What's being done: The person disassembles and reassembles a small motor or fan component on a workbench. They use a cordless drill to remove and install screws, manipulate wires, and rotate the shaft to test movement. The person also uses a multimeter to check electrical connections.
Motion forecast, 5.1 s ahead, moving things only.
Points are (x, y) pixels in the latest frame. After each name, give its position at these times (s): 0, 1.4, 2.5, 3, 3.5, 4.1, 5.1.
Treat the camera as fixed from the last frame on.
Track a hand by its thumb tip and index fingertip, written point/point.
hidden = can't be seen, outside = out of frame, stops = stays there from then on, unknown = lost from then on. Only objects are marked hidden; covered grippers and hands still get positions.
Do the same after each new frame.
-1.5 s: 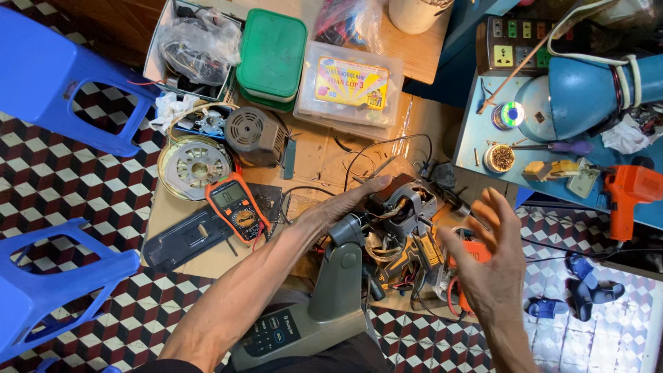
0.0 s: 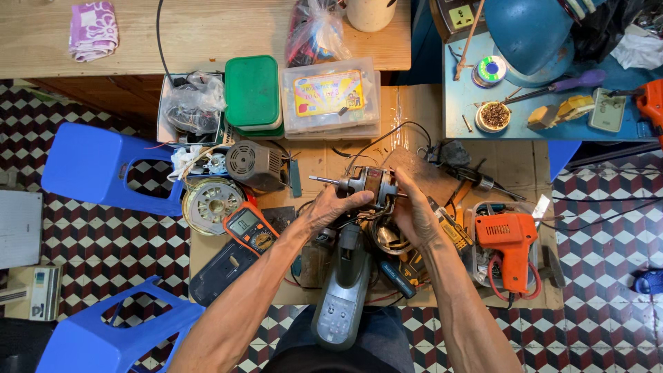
metal fan motor with shaft: (375, 188) (382, 192) (389, 181) (389, 180) (390, 179) (383, 177) (380, 185)
long dark screw: hidden hidden hidden hidden hidden (425, 203) (334, 93)
left hand: (366, 195)/(368, 194) (371, 213)/(349, 203) (398, 198)/(394, 175) (400, 197)/(392, 172) (401, 195)/(391, 173) (390, 192)/(385, 173) (389, 203)/(382, 171)
right hand: (401, 175)/(378, 177) (389, 182)/(387, 175) (391, 214)/(397, 203) (388, 209)/(401, 203) (392, 210)/(399, 202) (430, 215)/(433, 207) (343, 106)/(344, 103)

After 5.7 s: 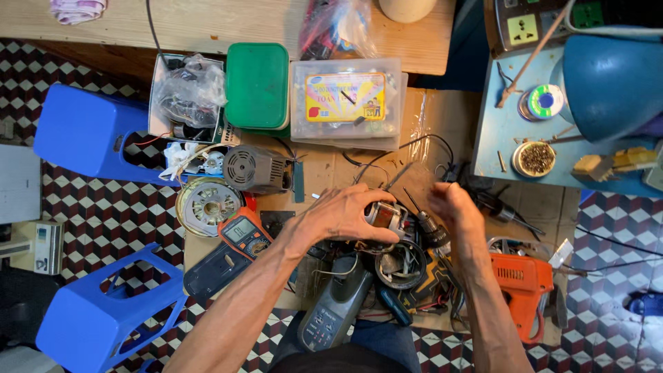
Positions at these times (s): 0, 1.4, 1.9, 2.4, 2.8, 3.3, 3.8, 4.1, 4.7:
metal fan motor with shaft: (384, 219) (375, 220) (370, 227) (367, 224) (367, 231) (362, 260) (353, 275) (337, 280) (308, 281)
gray fan stand with control panel: (336, 303) (336, 303) (336, 303) (336, 303) (336, 303) (333, 301) (340, 278) (338, 274) (334, 266)
left hand: (392, 243)/(390, 200) (348, 245)/(375, 191) (369, 214)/(374, 197) (319, 218)/(319, 220) (350, 236)/(356, 208) (336, 285)/(338, 227) (319, 313)/(326, 228) (302, 324)/(307, 226) (270, 300)/(280, 245)
right hand: (455, 189)/(435, 185) (376, 221)/(378, 199) (378, 215)/(370, 208) (382, 212)/(373, 208) (381, 218)/(369, 214) (374, 254)/(358, 241) (361, 286)/(362, 242) (340, 301)/(355, 237) (300, 307)/(319, 246)

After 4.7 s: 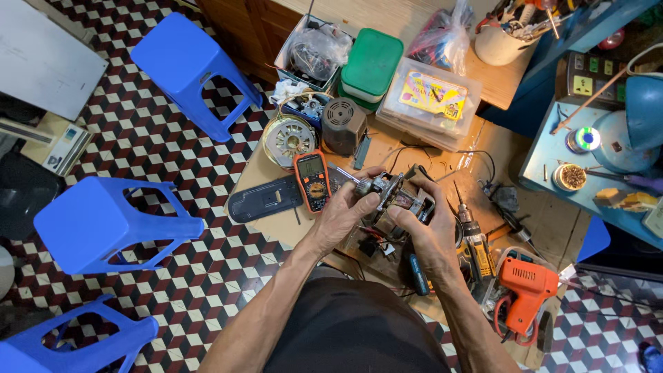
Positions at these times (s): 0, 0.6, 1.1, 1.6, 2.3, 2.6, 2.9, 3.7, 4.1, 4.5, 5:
metal fan motor with shaft: (402, 199) (404, 193) (408, 182) (430, 147) (442, 144) (434, 147) (425, 151) (408, 178) (396, 165) (395, 155) (422, 153)
gray fan stand with control panel: (389, 230) (385, 225) (386, 214) (388, 207) (397, 205) (399, 205) (398, 207) (394, 220) (396, 214) (398, 211) (408, 210)
left hand: (377, 197)/(382, 171) (380, 182)/(380, 162) (392, 173)/(392, 151) (423, 143)/(423, 136) (425, 137)/(424, 134) (420, 142)/(411, 140) (412, 146)/(406, 150) (389, 182)/(388, 158) (373, 156)/(377, 145) (368, 139)/(383, 136) (409, 134)/(405, 140)
right hand: (394, 213)/(413, 182) (408, 200)/(418, 174) (420, 179)/(423, 160) (441, 140)/(441, 136) (447, 136)/(451, 128) (446, 138)/(441, 139) (442, 138)/(432, 135) (422, 165)/(410, 169) (408, 143)/(400, 146) (407, 132)/(398, 135) (443, 128)/(425, 134)

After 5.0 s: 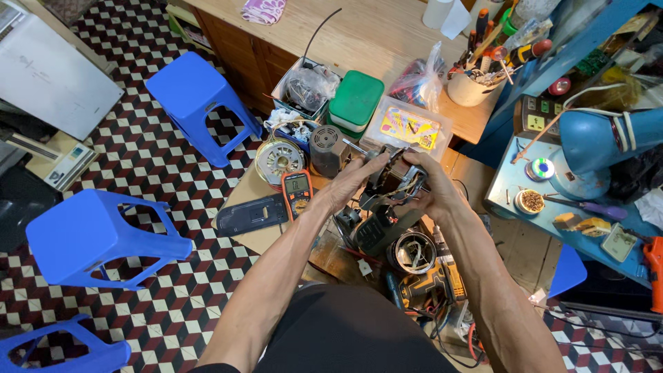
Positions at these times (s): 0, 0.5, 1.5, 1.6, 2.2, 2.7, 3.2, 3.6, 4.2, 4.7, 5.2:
metal fan motor with shaft: (396, 177) (392, 181) (370, 217) (369, 224) (376, 241) (382, 242) (402, 230) (411, 228) (388, 237) (384, 241) (382, 241)
gray fan stand with control panel: (383, 228) (379, 228) hidden hidden hidden hidden (368, 216) (360, 216) hidden hidden hidden
left hand: (383, 158)/(383, 167) (383, 153)/(394, 164) (355, 182)/(366, 190) (353, 192)/(362, 197) (357, 212)/(361, 213) (354, 212)/(365, 216) (369, 202)/(385, 202) (380, 199)/(396, 198) (368, 203)/(373, 208) (365, 209)/(369, 210) (367, 209)/(370, 209)
right hand: (411, 154)/(400, 161) (410, 162)/(403, 166) (381, 207)/(382, 203) (376, 218)/(379, 208) (382, 236)/(383, 225) (388, 239)/(389, 227) (412, 224)/(403, 217) (428, 219)/(413, 213) (396, 230)/(391, 222) (391, 235)/(390, 229) (390, 231)/(387, 229)

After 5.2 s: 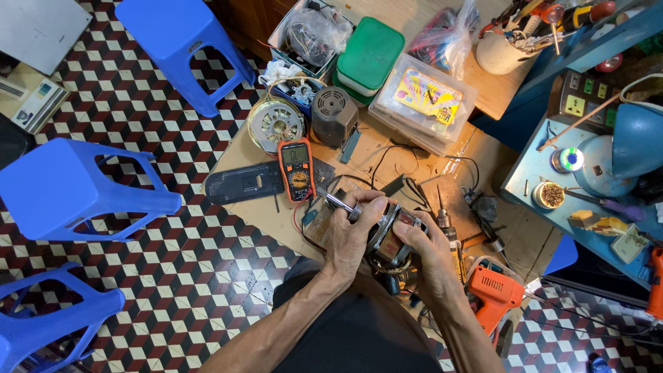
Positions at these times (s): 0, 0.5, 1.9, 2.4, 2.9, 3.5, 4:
metal fan motor with shaft: (393, 235) (395, 235) (394, 229) (389, 217) (377, 224) (371, 204) (368, 211)
left hand: (380, 201)/(381, 197) (384, 205)/(385, 196) (386, 206)/(383, 193) (379, 201)/(331, 174) (402, 257)/(356, 193) (390, 232)/(351, 175) (379, 235)/(341, 187)
right hand: (403, 227)/(397, 219) (408, 222)/(400, 213) (409, 218)/(399, 211) (407, 202)/(397, 206) (394, 206)/(383, 199) (414, 184)/(383, 193) (432, 107)/(440, 105)

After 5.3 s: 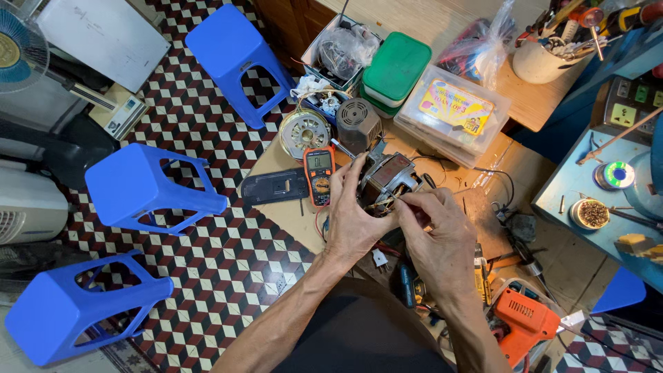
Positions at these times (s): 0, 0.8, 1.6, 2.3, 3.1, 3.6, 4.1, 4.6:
metal fan motor with shaft: (387, 181) (395, 178) (386, 177) (388, 178) (386, 198) (378, 198) (378, 192) (381, 168)
yellow and black cordless drill: (479, 280) (479, 280) (479, 280) (479, 280) (479, 280) (474, 284) (569, 339) (537, 299)
left hand: (404, 208)/(362, 153) (417, 216)/(373, 152) (406, 210)/(362, 164) (411, 211)/(365, 167) (401, 224)/(362, 182) (393, 227)/(355, 185) (395, 218)/(358, 173) (397, 189)/(362, 145)
right hand: (399, 207)/(402, 198) (405, 212)/(413, 191) (408, 204)/(403, 188) (406, 203)/(402, 188) (506, 305)/(485, 300) (447, 269)/(444, 267) (522, 335)/(541, 322) (492, 301)/(516, 263)

